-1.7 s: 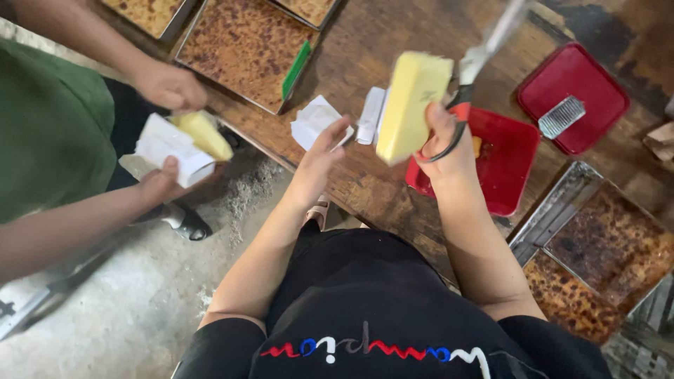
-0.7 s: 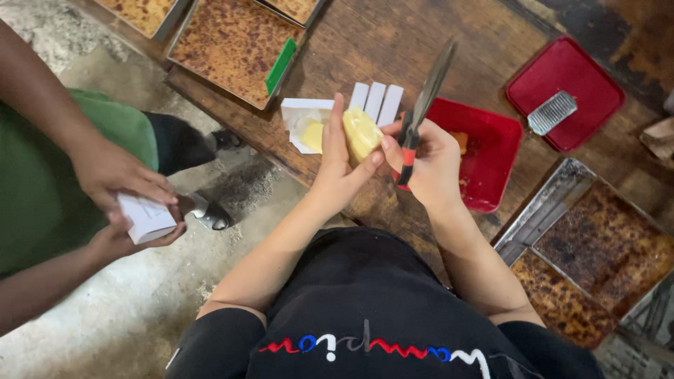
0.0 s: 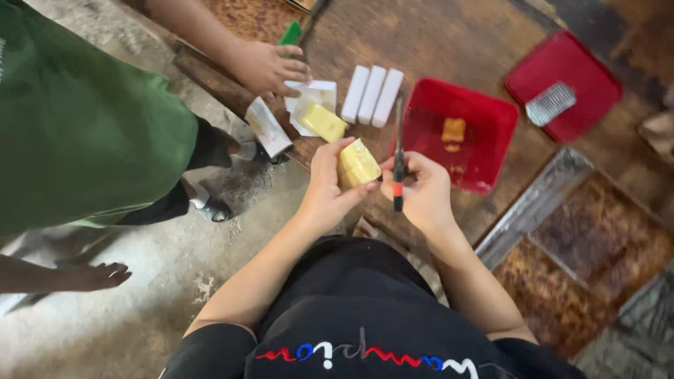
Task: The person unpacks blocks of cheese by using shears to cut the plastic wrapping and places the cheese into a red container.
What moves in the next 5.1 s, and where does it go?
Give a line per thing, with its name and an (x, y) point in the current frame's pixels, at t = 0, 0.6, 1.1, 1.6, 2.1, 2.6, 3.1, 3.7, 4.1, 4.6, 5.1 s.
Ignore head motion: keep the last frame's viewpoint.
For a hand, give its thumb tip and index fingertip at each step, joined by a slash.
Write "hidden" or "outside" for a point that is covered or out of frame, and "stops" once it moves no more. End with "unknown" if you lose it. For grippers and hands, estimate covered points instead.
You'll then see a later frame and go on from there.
red and black shears: (399, 158) (360, 231) (361, 295) (447, 350) (468, 348) (457, 321) (414, 286) (432, 247) (448, 222) (453, 203) (453, 205)
yellow cheese block: (358, 164) (298, 240) (305, 283) (382, 332) (382, 340) (378, 311) (347, 272) (347, 249) (377, 214) (389, 193) (405, 193)
clear plastic wrapper: (358, 164) (307, 242) (315, 291) (385, 336) (386, 330) (385, 314) (363, 261) (366, 239) (397, 218) (401, 204) (398, 197)
left hand: (371, 187)/(347, 139) (286, 244)/(305, 211) (299, 290)/(318, 258) (369, 321)/(397, 305) (374, 281)/(388, 295) (367, 263)/(394, 277) (339, 268)/(375, 258) (326, 262)/(375, 234) (350, 208)/(394, 203) (372, 195)/(380, 186) (365, 177)/(371, 175)
right hand: (381, 177)/(384, 168) (331, 245)/(334, 241) (334, 299)/(338, 289) (403, 348)/(406, 338) (422, 357)/(416, 349) (416, 327)/(411, 319) (377, 290)/(382, 281) (400, 256)/(398, 249) (412, 234)/(409, 226) (420, 223)/(421, 210) (418, 222)/(412, 214)

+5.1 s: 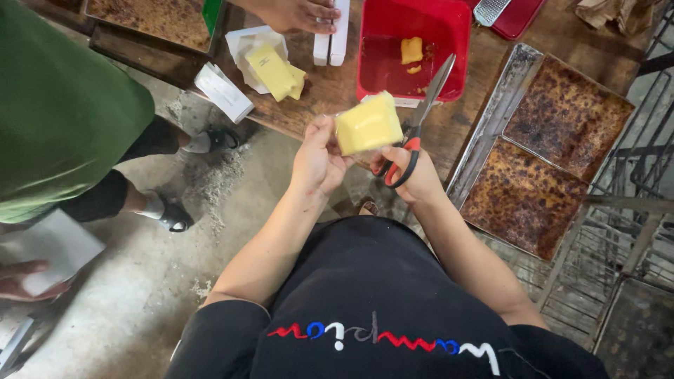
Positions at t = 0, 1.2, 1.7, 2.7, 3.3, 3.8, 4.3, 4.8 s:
red and black shears: (417, 121) (439, 125) stops
yellow cheese block: (369, 125) (374, 145) (380, 155) (401, 138) (383, 69) (362, 17) (359, 30) (359, 30)
yellow cheese block: (271, 71) (271, 71) (271, 71) (271, 71) (271, 71) (271, 71) (265, 56) (285, 36)
clear plastic wrapper: (363, 132) (338, 121) (343, 119) (344, 120) (300, 96) (228, 56) (228, 87) (235, 88)
clear plastic wrapper: (271, 71) (271, 71) (271, 71) (271, 71) (271, 71) (271, 71) (265, 56) (285, 36)
left hand: (325, 121)/(331, 118) (333, 124)/(337, 126) (334, 116)/(338, 120) (323, 114)/(345, 110) (281, 98)/(302, 88) (215, 53)/(213, 49) (217, 67)/(218, 64) (230, 67)/(227, 59)
right hand: (389, 150)/(381, 145) (395, 150)/(402, 125) (387, 173)/(396, 146) (414, 149)/(412, 121) (396, 74)/(394, 52) (353, 40)/(362, 28) (236, 44)/(248, 13) (251, 20)/outside

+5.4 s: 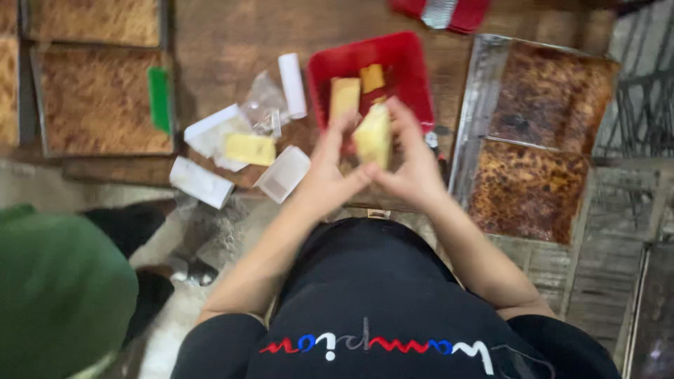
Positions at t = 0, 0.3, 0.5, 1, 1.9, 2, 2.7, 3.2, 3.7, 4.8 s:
red and black shears: (434, 147) (430, 146) (428, 145) (422, 142) (463, 192) (446, 199) (440, 204) (440, 199) (436, 197) hidden
yellow cheese block: (373, 137) (362, 172) (375, 184) (335, 193) (357, 193) (362, 195) (363, 199) (366, 198) (376, 191) (368, 173)
clear plastic wrapper: (373, 137) (362, 172) (376, 179) (335, 185) (359, 184) (364, 186) (366, 191) (366, 193) (376, 191) (368, 173)
left hand: (367, 159)/(345, 114) (368, 158)/(368, 147) (379, 172)/(380, 168) (335, 175)/(339, 173) (355, 171)/(360, 173) (366, 176)/(368, 177) (373, 182)/(363, 181) (378, 187)/(378, 183) (382, 184)/(384, 177) (370, 181)/(369, 177)
right hand: (365, 169)/(389, 103) (397, 171)/(395, 139) (395, 174)/(397, 168) (418, 165)/(428, 163) (467, 219)/(460, 196) (457, 240)/(461, 209) (451, 230)/(456, 210) (459, 216)/(457, 190) (452, 204)/(452, 180) unknown

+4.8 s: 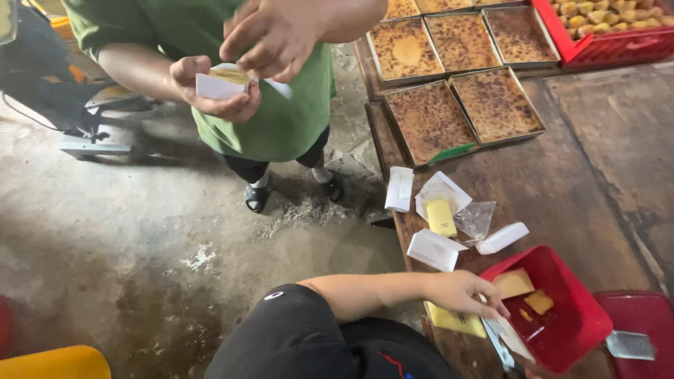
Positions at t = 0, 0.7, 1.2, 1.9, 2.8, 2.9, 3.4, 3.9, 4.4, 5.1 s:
yellow cheese block: (456, 319) (485, 317) (521, 350) (539, 356) (559, 346) (557, 330) (550, 328) (534, 328) (543, 340) (585, 351)
clear plastic wrapper: (456, 319) (491, 315) (528, 352) (535, 355) (559, 346) (557, 330) (547, 332) (539, 332) (544, 342) (587, 353)
left hand: (491, 317)/(488, 316) (509, 297)/(508, 299) (539, 334)/(535, 336) (526, 305)/(522, 310) (534, 324)/(559, 327) (533, 311)/(556, 325) (526, 335)/(540, 293) (542, 332)/(560, 293) (526, 358)/(550, 319) (566, 368)/(584, 331)

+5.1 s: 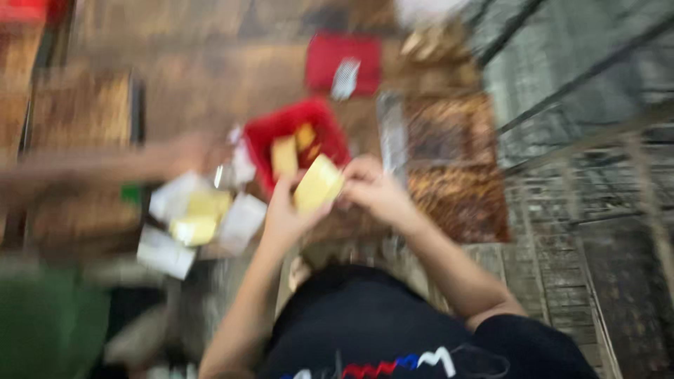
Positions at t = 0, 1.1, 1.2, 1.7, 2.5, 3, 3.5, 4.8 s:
yellow cheese block: (317, 184) (303, 209) (299, 209) (298, 212) (294, 221) (303, 224) (305, 222) (309, 234)
clear plastic wrapper: (319, 184) (303, 209) (299, 209) (301, 213) (310, 212) (308, 204) (303, 197) (298, 208)
left hand: (328, 204)/(306, 174) (298, 213)/(289, 194) (293, 210)/(283, 195) (288, 206)/(281, 191) (281, 208)/(279, 198) (281, 226)/(281, 196) (289, 217)/(281, 203) (286, 216)/(290, 217)
right hand: (346, 191)/(343, 182) (335, 206)/(330, 199) (333, 207)/(329, 201) (331, 199)/(327, 191) (322, 206)/(319, 204) (320, 180)/(317, 188) (320, 193)/(315, 196) (310, 199)/(310, 205)

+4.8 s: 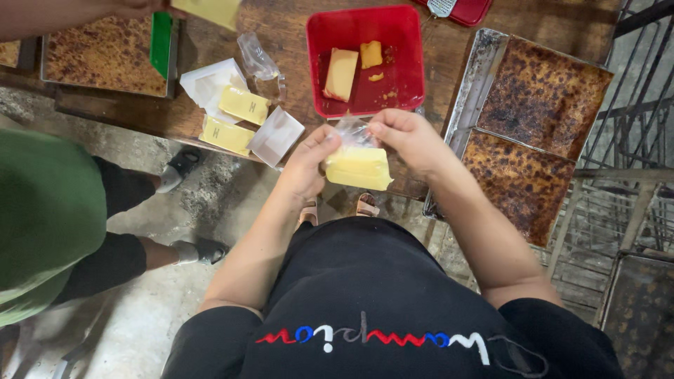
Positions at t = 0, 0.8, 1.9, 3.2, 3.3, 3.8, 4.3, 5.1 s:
yellow cheese block: (358, 167) (353, 160) (365, 150) (402, 167) (406, 163) (408, 171) (417, 114) (340, 73)
clear plastic wrapper: (355, 135) (341, 130) (341, 125) (355, 152) (351, 152) (348, 154) (318, 141) (288, 126)
left hand: (339, 140)/(343, 142) (318, 131)/(337, 124) (335, 120)/(342, 124) (355, 140)/(365, 150) (345, 139)/(361, 140) (325, 138)/(344, 142) (292, 142)/(312, 134) (298, 136)/(296, 127)
right hand: (372, 129)/(369, 135) (377, 141)/(370, 142) (376, 156)/(366, 136) (401, 168)/(379, 146) (411, 160)/(384, 143) (421, 160)/(385, 153) (432, 102)/(402, 91) (380, 64)/(374, 57)

